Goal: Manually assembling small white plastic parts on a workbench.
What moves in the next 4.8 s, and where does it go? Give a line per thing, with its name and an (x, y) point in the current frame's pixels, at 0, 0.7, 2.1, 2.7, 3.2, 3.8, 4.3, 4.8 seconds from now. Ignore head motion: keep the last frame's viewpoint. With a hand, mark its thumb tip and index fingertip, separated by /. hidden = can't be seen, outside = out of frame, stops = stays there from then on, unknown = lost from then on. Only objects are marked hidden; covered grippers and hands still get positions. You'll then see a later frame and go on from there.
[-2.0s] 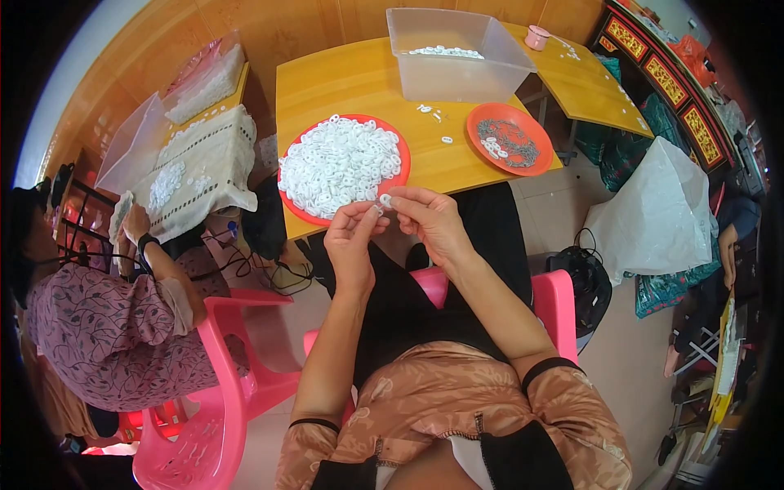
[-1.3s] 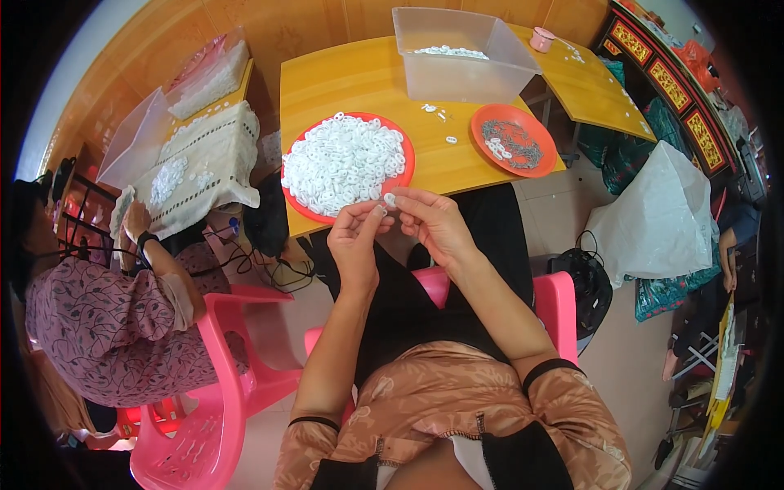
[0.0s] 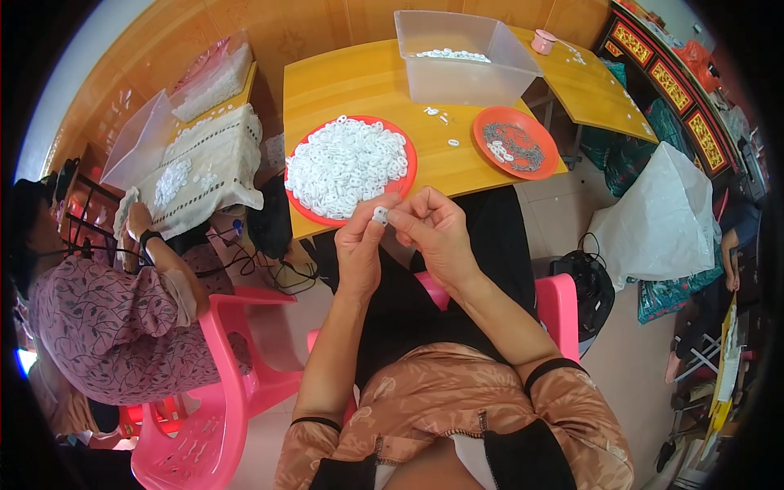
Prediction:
white oval plastic shell: (380, 213) (381, 214) (383, 208) (393, 208) (406, 196) (399, 206) stops
left hand: (383, 218)/(393, 203) (379, 220)/(390, 203) (378, 216)/(376, 207) (390, 214)/(392, 209) (383, 216)/(384, 214) stops
right hand: (398, 214)/(415, 214) (394, 220)/(392, 228) (399, 209)/(399, 205) (405, 214)/(401, 210) (417, 197)/(409, 199) (413, 205)/(404, 212) (415, 208)/(407, 216) (409, 216)/(403, 219)

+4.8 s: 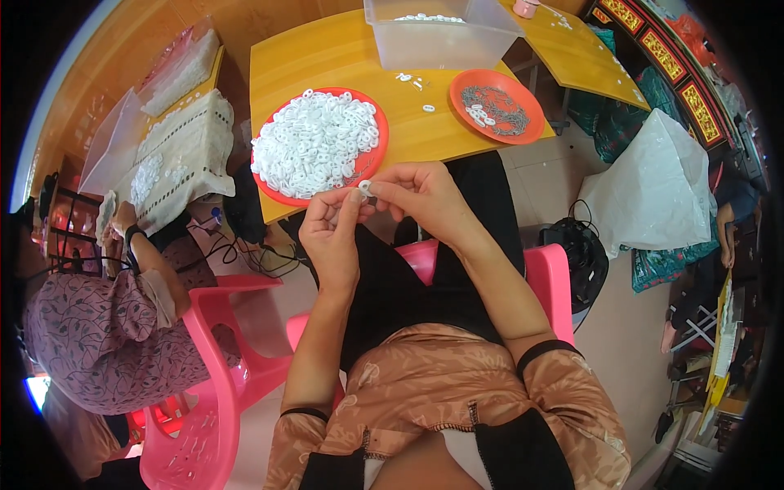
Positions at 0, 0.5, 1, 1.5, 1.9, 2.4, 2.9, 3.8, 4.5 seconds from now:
white oval plastic shell: (365, 186) (364, 189) (362, 198) (351, 194) (349, 196) (351, 201) (343, 193) outside hidden
left hand: (357, 193)/(355, 191) (360, 198)/(357, 195) (359, 201)/(370, 181) (343, 198)/(356, 174) (337, 199)/(356, 174) (340, 204)/(364, 181) (331, 198)/(349, 174) (302, 188)/(318, 175) (296, 190)/(308, 181)
right hand: (378, 189)/(373, 193) (377, 193)/(377, 199) (377, 196)/(374, 208) (364, 209)/(367, 202) (362, 216)/(368, 194) (358, 216)/(368, 194) (355, 214)/(360, 197) (414, 26)/(423, 42) (369, 153)/(366, 150)

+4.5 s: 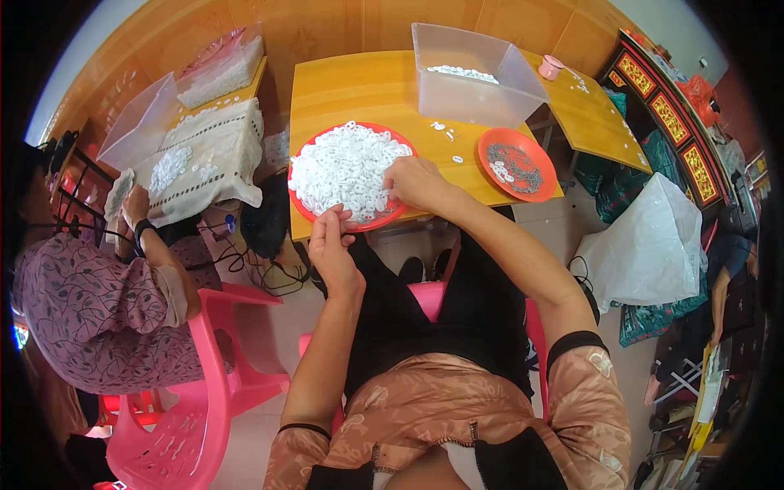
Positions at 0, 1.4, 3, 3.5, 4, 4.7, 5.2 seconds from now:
tiny metal spring: hidden hidden hidden (386, 198) (378, 210) stops
left hand: (332, 213)/(342, 207) (355, 211)/(362, 209) (356, 209)/(366, 203) (364, 212)/(372, 203) stops
right hand: (398, 191)/(396, 188) (451, 190)/(452, 190) (397, 189)/(403, 183) (395, 192)/(402, 189) (389, 212)/(379, 205) (386, 211)/(379, 200) (387, 210)/(382, 197)

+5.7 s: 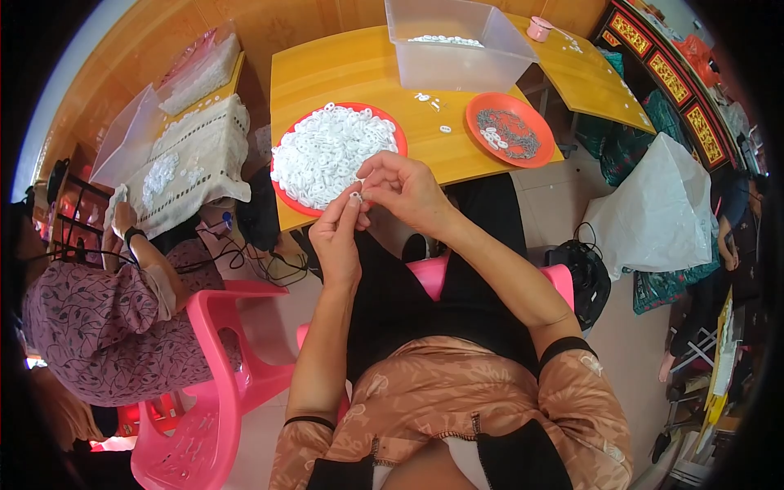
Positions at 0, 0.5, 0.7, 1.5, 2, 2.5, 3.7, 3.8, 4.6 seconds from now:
white oval plastic shell: (445, 129) (445, 129) (445, 129) (445, 129) (433, 156) (417, 196) (415, 214) (415, 214) (411, 219)
small white plastic insert: (355, 197) (355, 203) (360, 203) (359, 199) (361, 199) (393, 212) (404, 219) (404, 219) hidden
tiny metal spring: (360, 192) (362, 194) (363, 195) (365, 198) (368, 195) (401, 207) hidden hidden hidden
left hand: (357, 200)/(359, 184) (359, 206)/(360, 192) (363, 206)/(363, 192) (361, 204)/(364, 190) (362, 204)/(365, 190) (393, 215)/(397, 201) (408, 224)/(409, 210) (408, 225)/(409, 211) (409, 226)/(408, 225)
right hand: (371, 192)/(368, 177) (374, 199)/(388, 192) (377, 198)/(392, 194) (458, 127)/(458, 127) (446, 130)/(447, 126) (425, 192)/(415, 186) (427, 214)/(417, 202) (428, 213)/(419, 202) (426, 218)/(446, 207)

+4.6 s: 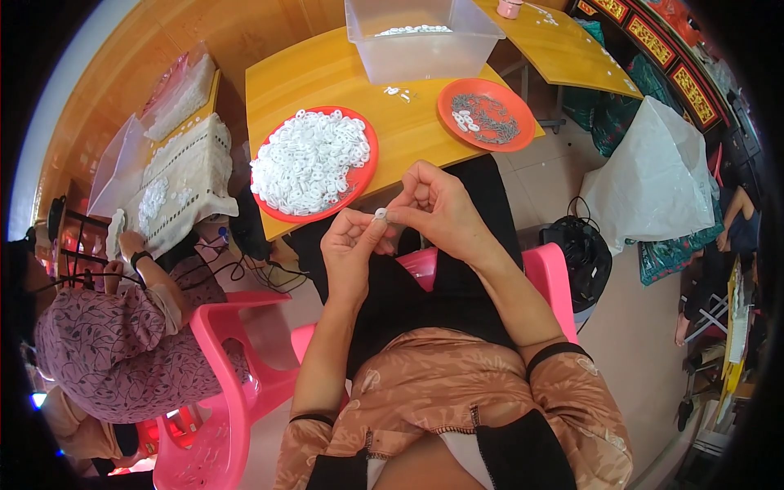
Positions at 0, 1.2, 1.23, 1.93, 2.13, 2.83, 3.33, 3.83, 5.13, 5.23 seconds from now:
white oval plastic shell: (380, 214) (368, 211) (368, 212) (370, 220) (366, 212) (370, 205) (417, 6) hidden hidden hidden
left hand: (381, 221)/(381, 220) (368, 217)/(375, 197) (366, 216)/(373, 196) (364, 220)/(381, 200) (356, 216)/(372, 198) (375, 208)/(383, 192) (384, 205)/(398, 198) (411, 219)/(419, 215) (374, 207)/(380, 202) (383, 209)/(389, 207)
right hand: (395, 212)/(414, 198) (381, 222)/(378, 223) (381, 226)/(378, 221) (374, 231)/(381, 212) (371, 222)/(377, 207) (384, 201)/(390, 232) (431, 10)/(421, 25) (372, 157)/(374, 152) (373, 177)/(383, 174) (364, 174)/(372, 168)

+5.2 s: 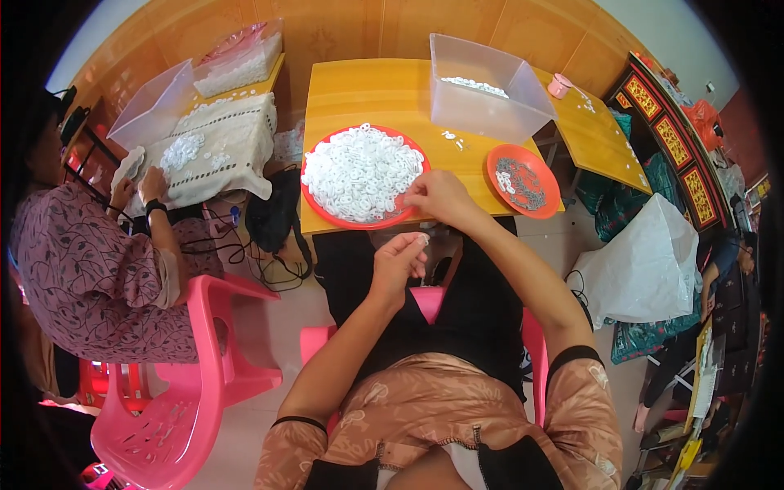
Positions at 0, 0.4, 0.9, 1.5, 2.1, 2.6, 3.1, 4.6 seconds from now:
small white plastic insert: (424, 239) (427, 241) (409, 227) (407, 228) (407, 228) (406, 229) (406, 231) (385, 212)
tiny metal spring: hidden hidden (413, 212) (417, 229) (417, 230) (416, 232) (413, 233) hidden
left hand: (421, 238)/(426, 238) (429, 241)/(431, 242) (411, 230)/(415, 225) (409, 231)/(412, 225) (407, 231)/(411, 224) (408, 231)/(410, 224) (407, 233)/(408, 225) (384, 216)/(388, 211)
right hand: (410, 201)/(417, 198) (406, 196)/(409, 196) (420, 207)/(421, 206) (431, 233)/(425, 225) (426, 233)/(424, 215) (425, 233)/(425, 217) (422, 238)/(435, 227) (687, 421)/(724, 369)

